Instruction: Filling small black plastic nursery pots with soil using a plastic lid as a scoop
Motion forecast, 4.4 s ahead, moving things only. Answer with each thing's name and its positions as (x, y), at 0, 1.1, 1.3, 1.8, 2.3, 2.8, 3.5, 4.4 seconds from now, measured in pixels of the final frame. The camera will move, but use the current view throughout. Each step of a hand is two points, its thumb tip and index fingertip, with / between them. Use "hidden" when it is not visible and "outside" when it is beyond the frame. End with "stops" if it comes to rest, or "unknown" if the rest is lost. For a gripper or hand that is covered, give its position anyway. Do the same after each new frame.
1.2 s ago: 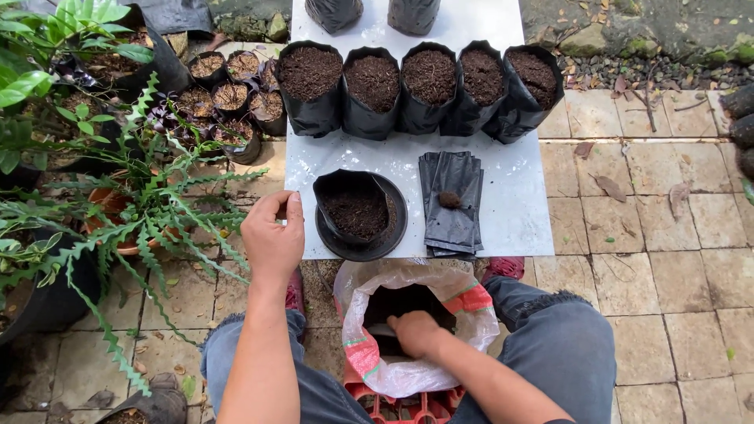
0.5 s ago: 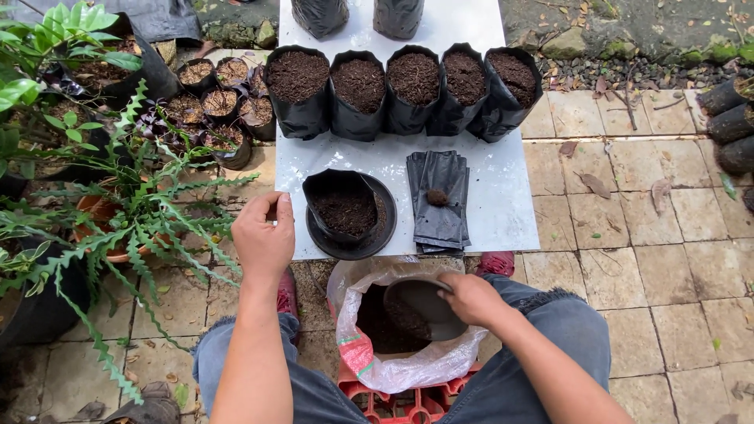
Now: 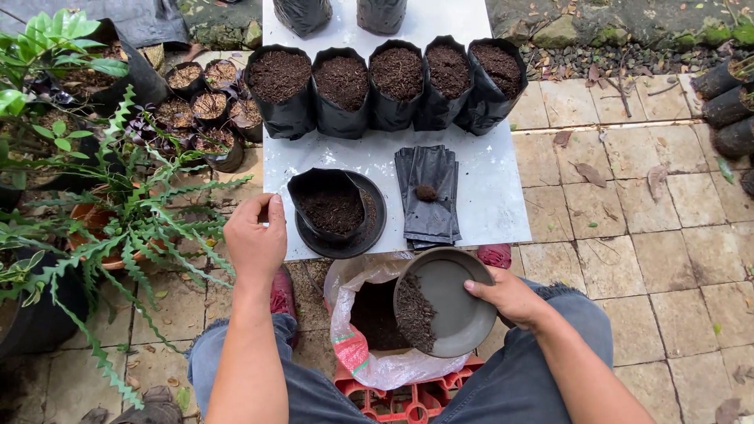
round gray plastic lid: (444, 303) (410, 199) (381, 162) (354, 166) (349, 166) (340, 171) (338, 172) (356, 159)
left hand: (274, 198)/(279, 200) (311, 208)/(301, 233) (304, 211)/(300, 234) stops
right hand: (464, 282)/(460, 277) (447, 197)/(448, 200) (423, 166)/(422, 169) (397, 163)/(389, 156) (393, 165)/(384, 154) (385, 174)/(377, 162) (379, 186)/(375, 166) (409, 170)/(401, 155)

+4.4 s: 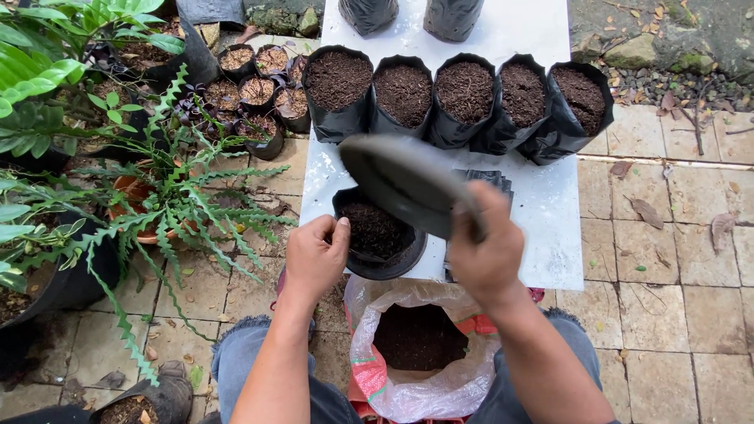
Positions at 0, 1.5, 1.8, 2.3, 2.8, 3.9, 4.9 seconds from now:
round gray plastic lid: (411, 185) (471, 209) stops
left hand: (340, 221)/(338, 245) (344, 209)/(335, 238) (345, 214)/(336, 241) (343, 222)/(339, 247) (348, 223)/(341, 247) (332, 229)/(329, 259) (346, 232)/(327, 259)
right hand: (469, 207)/(464, 190) (518, 202)/(533, 204) (493, 194)/(511, 185) (399, 211)/(403, 202) (413, 210)/(412, 203) (412, 209)/(410, 205) (409, 204)/(416, 216)

